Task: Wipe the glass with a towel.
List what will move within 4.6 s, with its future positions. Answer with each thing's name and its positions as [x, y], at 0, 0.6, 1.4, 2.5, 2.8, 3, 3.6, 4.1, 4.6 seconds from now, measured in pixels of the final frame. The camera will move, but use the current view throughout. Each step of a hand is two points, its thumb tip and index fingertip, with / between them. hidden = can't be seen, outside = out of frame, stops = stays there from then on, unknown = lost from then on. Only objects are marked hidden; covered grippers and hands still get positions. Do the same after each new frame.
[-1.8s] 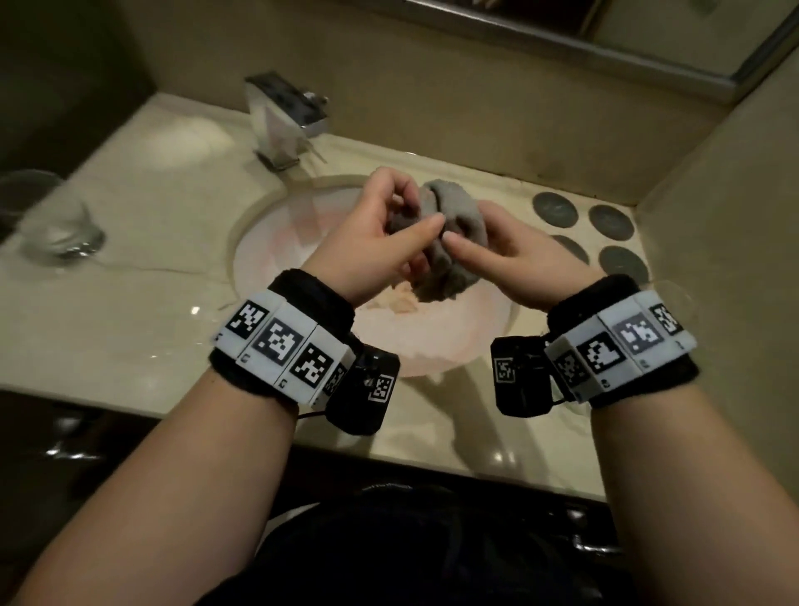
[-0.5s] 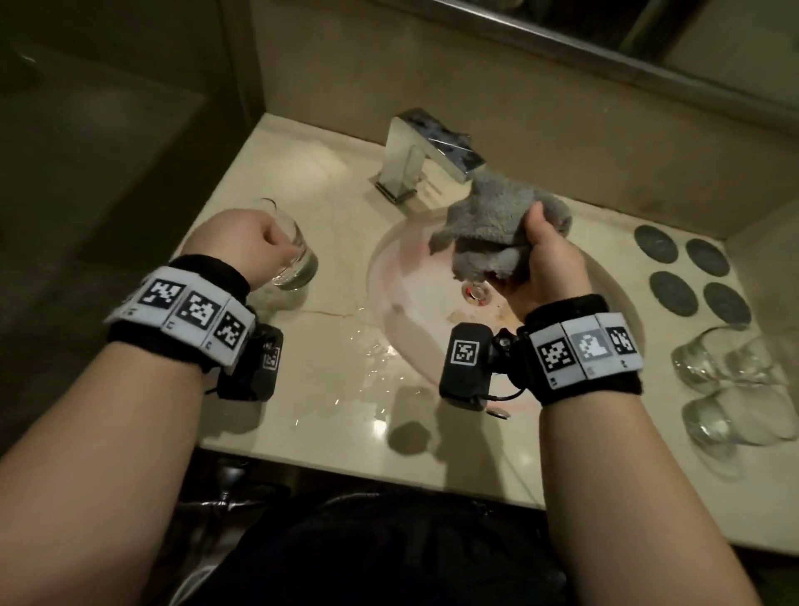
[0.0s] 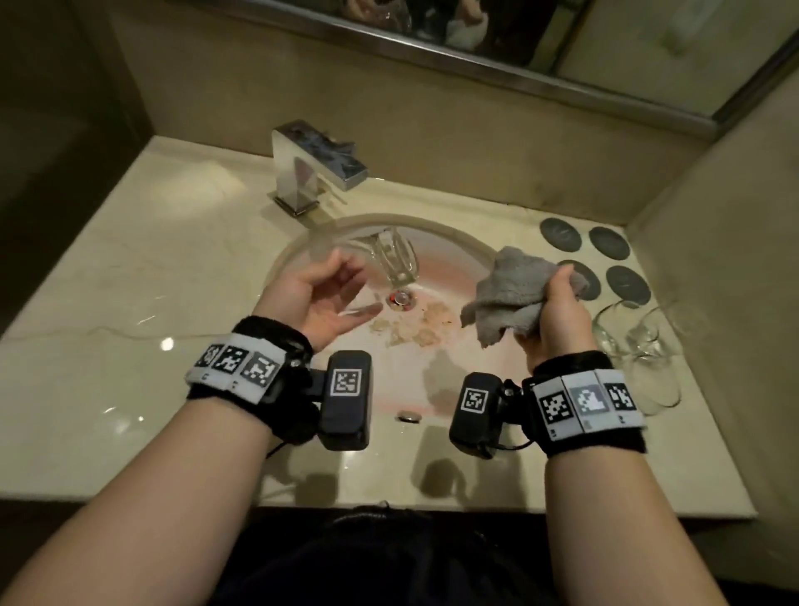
gray and pink towel: [514, 295] [510, 186] [510, 181] [530, 187] [541, 148] [557, 127] [583, 115] [521, 177] [495, 152]
clear drinking glass: [378, 260] [477, 230] [502, 204] [553, 151] [537, 173] [556, 158] [582, 119] [555, 110] [511, 144]
left hand: [347, 253]/[352, 255] [427, 227]/[438, 226] [454, 191]/[468, 192] [509, 137]/[502, 162] [471, 119]/[504, 143] [491, 116]/[508, 138] [516, 86]/[519, 127] [550, 125]/[442, 82] [486, 81]/[517, 121]
right hand: [560, 256]/[519, 274] [517, 161]/[476, 174] [503, 174]/[502, 135] [545, 119]/[525, 140] [533, 145]/[530, 118] [554, 103]/[548, 99] [571, 90]/[572, 75] [560, 95]/[515, 133] [482, 169]/[498, 94]

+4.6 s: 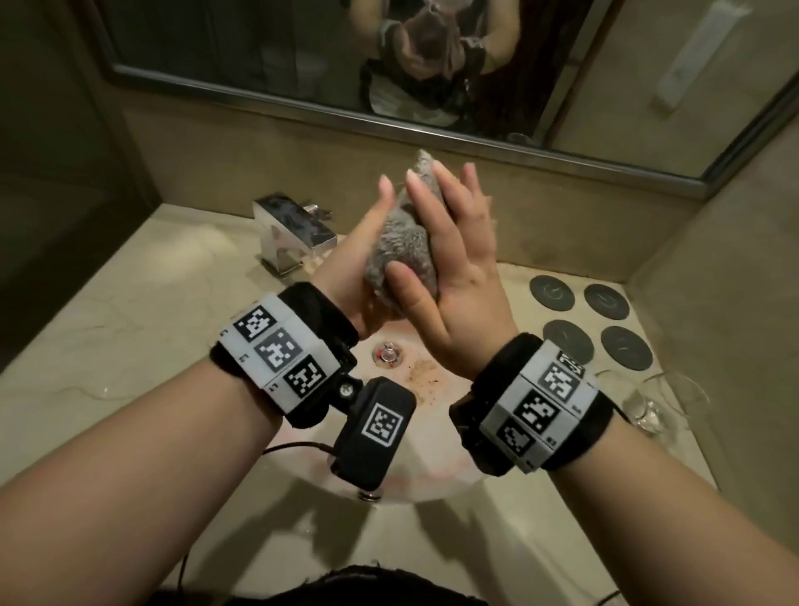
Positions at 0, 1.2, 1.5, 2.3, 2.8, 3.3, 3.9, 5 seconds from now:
gray and pink towel: [407, 240] [425, 220] [381, 230] [444, 206] [389, 226] [420, 195] [429, 194] [465, 208]
clear drinking glass: [390, 244] [385, 212] [362, 218] [388, 202] [368, 213] [387, 216] [388, 188] [421, 179]
left hand: [399, 174]/[448, 203] [377, 150]/[432, 209] [341, 155]/[415, 188] [373, 136]/[431, 187] [355, 147]/[435, 184] [421, 137]/[414, 182] [355, 127]/[407, 180] [413, 115]/[481, 176]
right hand: [389, 258]/[411, 185] [435, 216]/[449, 168] [388, 261]/[391, 191] [459, 168]/[423, 169] [387, 255]/[403, 179] [412, 212]/[441, 141] [436, 202]/[462, 141] [483, 172]/[448, 166]

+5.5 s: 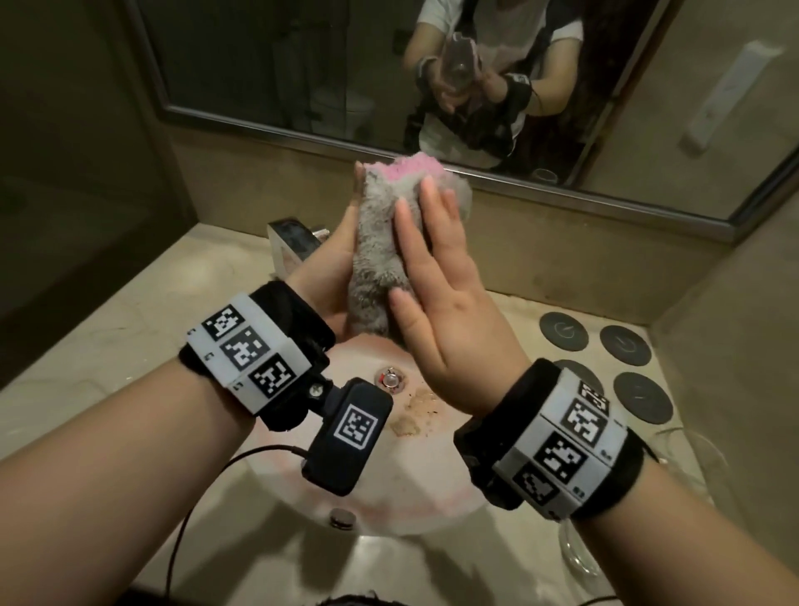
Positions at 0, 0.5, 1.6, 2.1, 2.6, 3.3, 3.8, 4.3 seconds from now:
gray and pink towel: [390, 231] [449, 222] [496, 251] [501, 281] [477, 303] [417, 294] [421, 287] [448, 262]
clear drinking glass: [400, 210] [415, 213] [435, 235] [403, 248] [404, 270] [422, 292] [422, 281] [436, 259]
left hand: [366, 181]/[449, 213] [424, 140]/[429, 199] [470, 260]/[432, 216] [424, 233]/[387, 217] [422, 249]/[384, 229] [398, 227]/[425, 301] [406, 217]/[414, 280] [419, 221]/[404, 227]
right hand: [394, 282]/[408, 202] [455, 218]/[462, 174] [498, 236]/[468, 232] [500, 254]/[516, 236] [469, 299]/[493, 268] [425, 347]/[402, 285] [397, 332]/[395, 266] [412, 295]/[428, 249]

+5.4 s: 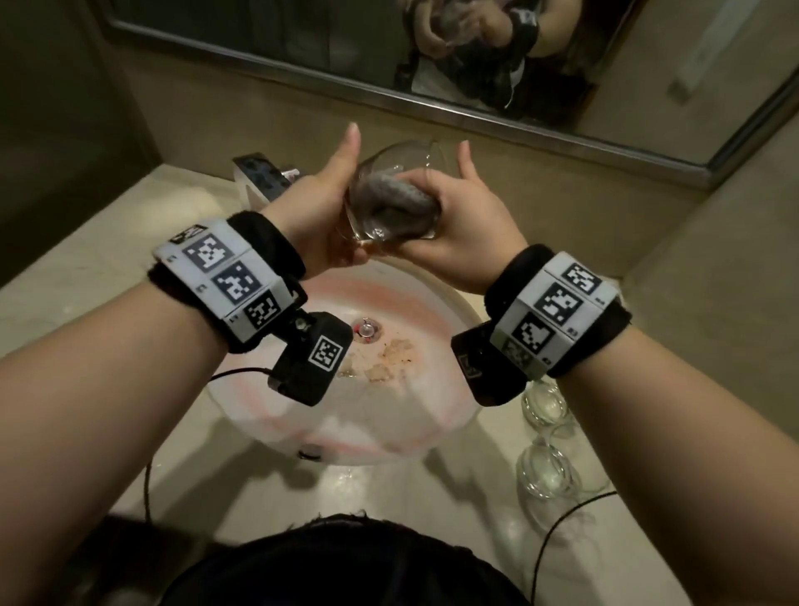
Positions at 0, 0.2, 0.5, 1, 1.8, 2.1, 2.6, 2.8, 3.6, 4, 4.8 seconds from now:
gray and pink towel: [393, 204] [407, 213] [449, 203] [385, 217] [422, 280] [452, 269] [450, 247] [437, 255] [457, 214] [468, 208] [441, 206]
clear drinking glass: [397, 194] [404, 205] [433, 201] [389, 204] [413, 265] [431, 257] [422, 248] [423, 247] [439, 210] [450, 209] [415, 188]
left hand: [355, 126]/[402, 199] [377, 138]/[405, 201] [419, 171]/[409, 157] [346, 146]/[373, 210] [386, 209]/[384, 244] [398, 224]/[399, 222] [392, 190]/[427, 251] [384, 184]/[421, 249] [415, 137]/[418, 184] [426, 136]/[422, 176] [375, 135]/[427, 198]
right hand: [378, 229]/[380, 173] [376, 247]/[388, 200] [410, 216]/[419, 198] [368, 253]/[368, 197] [394, 327]/[394, 268] [413, 313]/[431, 248] [456, 270]/[472, 209] [450, 275]/[440, 248] [435, 283]/[422, 208] [435, 258]/[428, 200] [481, 214]/[446, 187]

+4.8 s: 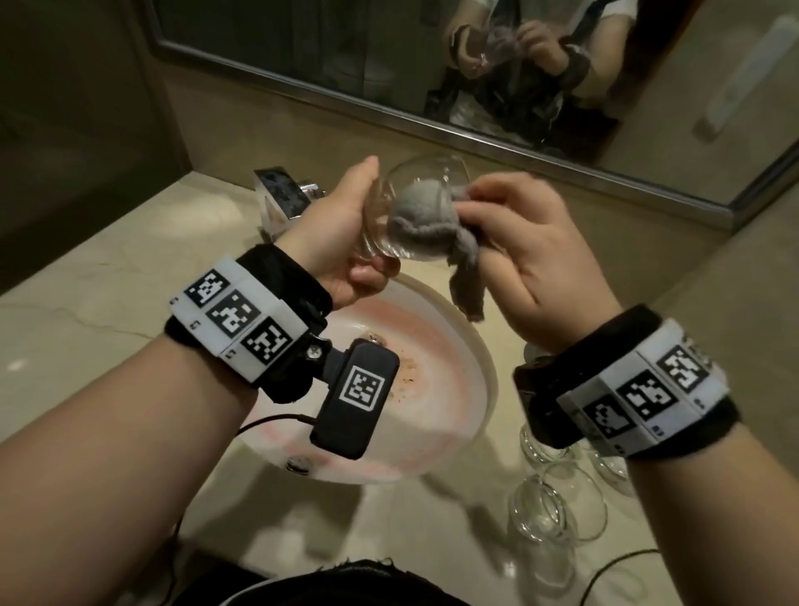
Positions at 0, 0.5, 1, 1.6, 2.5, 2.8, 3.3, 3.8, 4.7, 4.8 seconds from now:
gray and pink towel: [439, 229] [442, 219] [435, 246] [442, 234] [473, 232] [476, 215] [483, 217] [470, 236] [549, 201] [574, 190]
clear drinking glass: [418, 209] [424, 216] [434, 239] [432, 225] [456, 231] [455, 212] [457, 211] [450, 227] [411, 208] [404, 211]
left hand: [381, 156]/[430, 220] [404, 170]/[433, 234] [408, 182]/[422, 243] [395, 145]/[443, 243] [426, 166]/[424, 196] [401, 142]/[441, 202] [434, 177]/[433, 156] [451, 199]/[436, 167] [405, 218]/[373, 179] [395, 200]/[373, 187]
right hand: [477, 239]/[447, 210] [432, 290]/[440, 192] [406, 257]/[399, 257] [416, 252]/[408, 228] [429, 206]/[417, 225] [428, 222]/[433, 214] [443, 197]/[432, 201] [463, 185]/[425, 215] [606, 143]/[533, 175] [615, 138]/[564, 170]

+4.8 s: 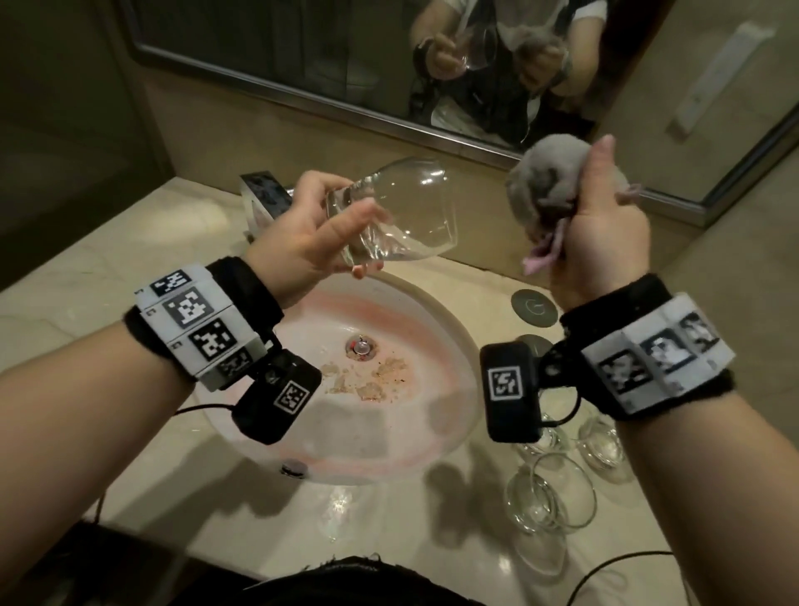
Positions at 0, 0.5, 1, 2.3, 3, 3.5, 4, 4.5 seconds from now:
gray and pink towel: [556, 190] [473, 217] [484, 190] [460, 247] [447, 162] [483, 157] [457, 191] [479, 166]
clear drinking glass: [395, 212] [392, 216] [388, 244] [382, 193] [389, 210] [411, 177] [403, 183] [411, 174]
left hand: [386, 202]/[362, 190] [375, 187]/[366, 207] [392, 286]/[401, 200] [413, 234]/[375, 150] [396, 148]/[446, 193] [372, 125]/[387, 148] [405, 154]/[448, 178] [362, 111]/[382, 142]
right hand: [593, 140]/[546, 171] [487, 177]/[457, 181] [508, 152]/[469, 179] [450, 227]/[418, 230] [420, 164]/[430, 152] [461, 153]/[439, 161] [459, 171]/[397, 197] [460, 153]/[433, 185]

